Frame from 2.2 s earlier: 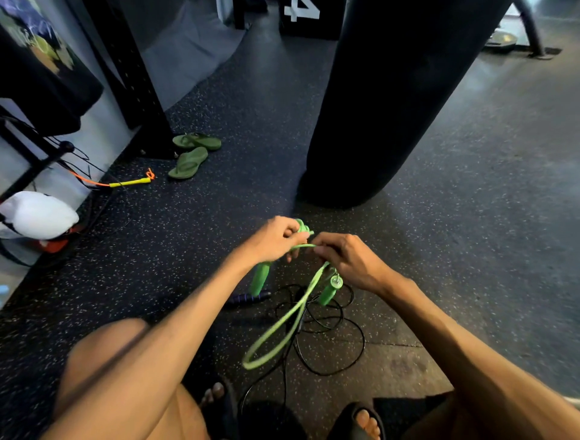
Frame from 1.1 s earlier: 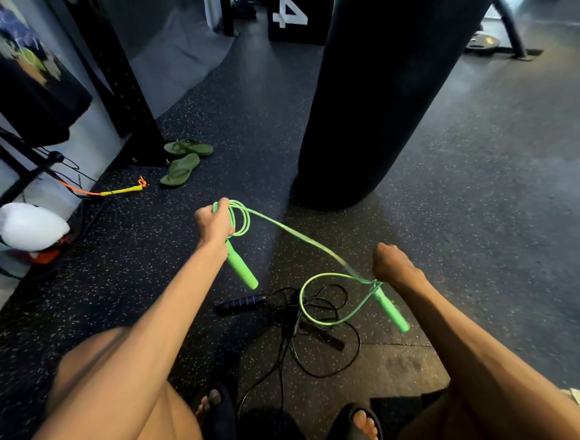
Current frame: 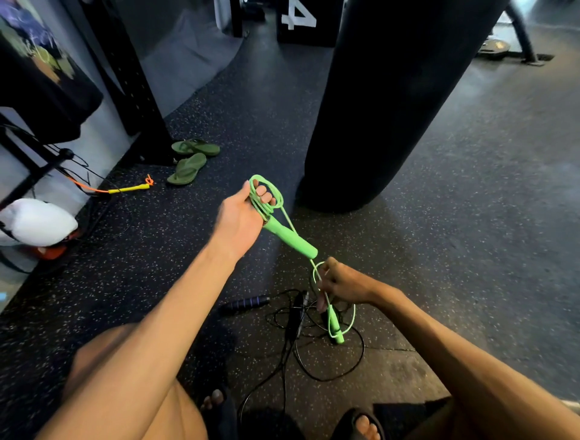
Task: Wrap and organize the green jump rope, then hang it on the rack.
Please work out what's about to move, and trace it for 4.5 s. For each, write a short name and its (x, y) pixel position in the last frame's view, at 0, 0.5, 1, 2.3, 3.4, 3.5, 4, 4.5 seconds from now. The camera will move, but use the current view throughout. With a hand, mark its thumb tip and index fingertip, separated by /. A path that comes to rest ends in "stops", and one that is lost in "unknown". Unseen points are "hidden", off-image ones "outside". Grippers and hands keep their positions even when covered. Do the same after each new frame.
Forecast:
green jump rope: (276, 222) (274, 218) (274, 228) (269, 218) (305, 237) (297, 227) (260, 216) (259, 201)
left hand: (252, 184)/(259, 186) (260, 194)/(261, 197) (279, 204)/(285, 208) (256, 191)/(264, 194) (294, 202)/(294, 218) (279, 195)/(284, 206) (250, 190)/(256, 192) (269, 206)/(268, 210)
right hand: (320, 282)/(322, 280) (352, 269)/(345, 267) (318, 268)/(314, 277) (317, 278)/(321, 275) (333, 240)/(335, 244) (329, 247)/(332, 250) (318, 291)/(323, 290) (317, 281)/(313, 287)

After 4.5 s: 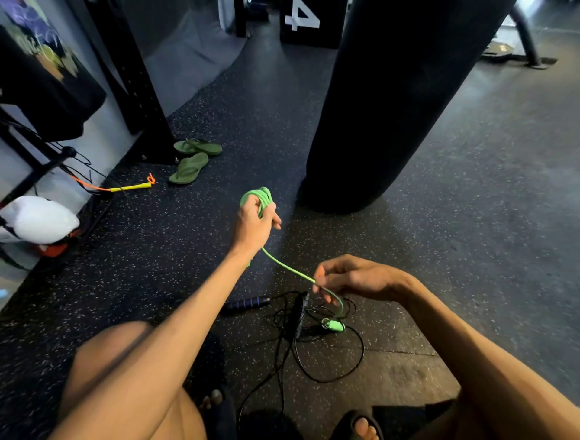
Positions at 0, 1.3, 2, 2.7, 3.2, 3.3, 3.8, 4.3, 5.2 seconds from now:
green jump rope: (261, 201) (271, 210) (304, 260) (308, 232) (330, 229) (328, 234) (330, 252) (294, 274) (162, 318)
left hand: (271, 206)/(269, 211) (266, 188)/(275, 192) (320, 232)/(303, 258) (295, 196)/(300, 216) (330, 228)/(325, 241) (336, 236)/(327, 247) (339, 259)/(330, 256) (276, 244)/(279, 258) (105, 306)/(114, 316)
right hand: (318, 282)/(314, 288) (319, 277)/(321, 279) (326, 237)/(326, 251) (333, 232)/(326, 243) (351, 214)/(311, 241) (350, 213)/(305, 238) (332, 236)/(317, 242) (295, 238)/(286, 246) (136, 295)/(140, 299)

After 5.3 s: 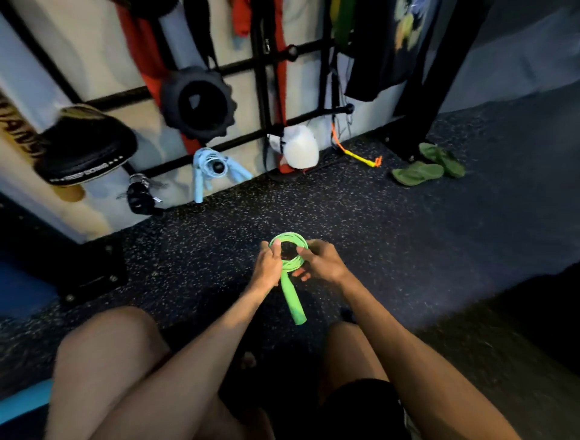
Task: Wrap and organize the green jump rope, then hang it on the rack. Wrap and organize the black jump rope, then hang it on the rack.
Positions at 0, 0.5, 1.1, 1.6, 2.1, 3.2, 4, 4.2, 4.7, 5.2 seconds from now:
green jump rope: (289, 263) (246, 238) (226, 180) (221, 180) (230, 191) stops
black jump rope: (348, 316) (348, 316) (348, 316) (348, 316) (348, 316) (348, 316) (447, 404) outside outside outside
left hand: (275, 239)/(275, 250) (231, 222)/(236, 229) (213, 168)/(213, 174) (211, 167)/(208, 169) (239, 210)/(239, 210) (364, 336)/(378, 325) (430, 366)/(435, 365) (467, 391)/(469, 399) outside outside
right hand: (299, 249)/(298, 250) (252, 216)/(255, 216) (235, 164)/(233, 160) (229, 165)/(229, 162) (263, 205)/(263, 204) (390, 358)/(396, 348) (467, 378)/(463, 383) (498, 401)/(494, 410) outside outside

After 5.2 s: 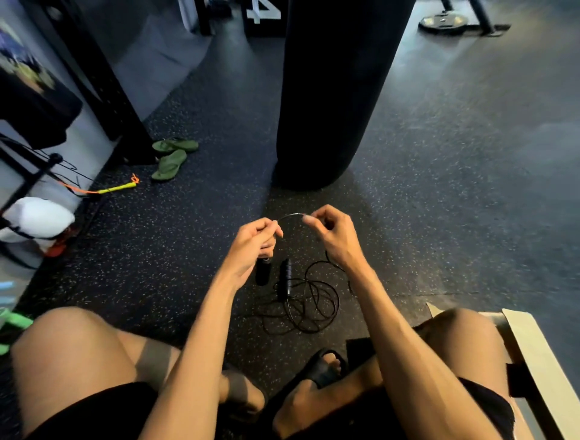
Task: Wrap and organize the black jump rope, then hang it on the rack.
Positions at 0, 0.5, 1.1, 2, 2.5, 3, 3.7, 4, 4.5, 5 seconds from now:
black jump rope: (286, 272) (262, 283) (265, 288) (255, 280) (265, 282) (256, 264) (268, 283) (270, 277) (259, 262) (261, 270)
left hand: (276, 223)/(282, 237) (240, 236)/(251, 233) (269, 254)/(272, 275) (224, 232)/(237, 234) (266, 244)/(264, 272) (217, 217)/(231, 220) (254, 245)/(257, 261) (264, 238)/(259, 266) (232, 224)/(249, 225) (248, 242)/(254, 252)
right hand: (304, 218)/(310, 224) (273, 288)/(278, 289) (274, 236)/(274, 251) (262, 283)/(265, 287) (281, 226)/(275, 246) (272, 279)/(278, 278) (262, 257)/(265, 269) (275, 236)/(282, 252) (275, 285)/(281, 285) (270, 269)/(269, 276)

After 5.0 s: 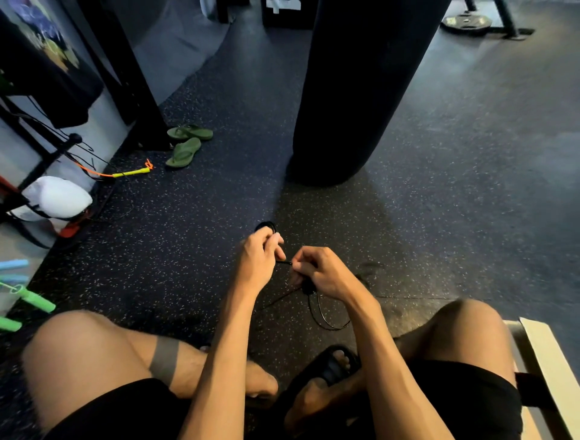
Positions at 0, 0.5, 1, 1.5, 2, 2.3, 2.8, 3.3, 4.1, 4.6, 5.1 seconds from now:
black jump rope: (286, 263) (295, 271) (272, 241) (265, 232) (296, 268) (292, 263) (273, 247) (220, 246) (284, 254) (278, 248) (254, 249)
left hand: (274, 234)/(279, 244) (294, 238)/(288, 263) (239, 204)/(255, 222) (251, 206)/(264, 214) (292, 237)/(288, 258) (288, 228)/(275, 250) (242, 212)/(243, 232) (177, 231)/(188, 243) (274, 221)/(269, 240) (263, 217)/(275, 228) (237, 210)/(250, 213)
right hand: (295, 263)/(295, 270) (300, 244)/(309, 254) (309, 268)/(315, 271) (297, 260)/(294, 271) (304, 233)/(297, 246) (312, 237)/(316, 255) (309, 243)/(309, 265) (370, 253)/(365, 255) (295, 255)/(287, 235) (298, 255)/(302, 265) (294, 291)/(299, 289)

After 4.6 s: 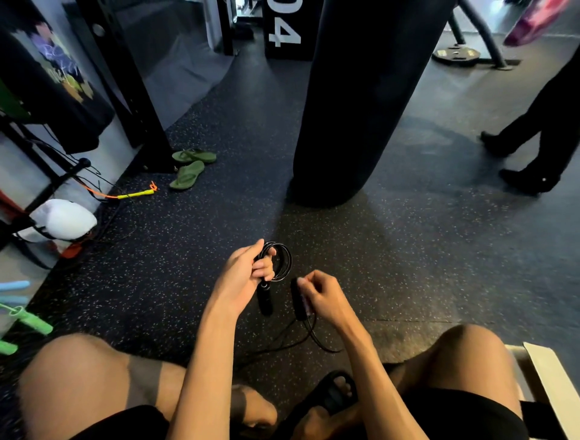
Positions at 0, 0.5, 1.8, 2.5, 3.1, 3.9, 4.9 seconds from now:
black jump rope: (277, 270) (254, 271) (258, 251) (288, 290) (280, 257) (288, 281) (251, 247)
left hand: (263, 240)/(274, 251) (238, 233)/(250, 237) (240, 226)/(253, 226) (289, 264)/(288, 288) (255, 232)/(271, 240) (285, 262)/(285, 277) (223, 229)/(238, 230)
right hand: (297, 278)/(301, 287) (293, 314)/(298, 312) (300, 291)/(307, 291) (300, 264)/(305, 271) (304, 282)/(310, 285) (300, 271)/(303, 283) (300, 285)/(311, 294)

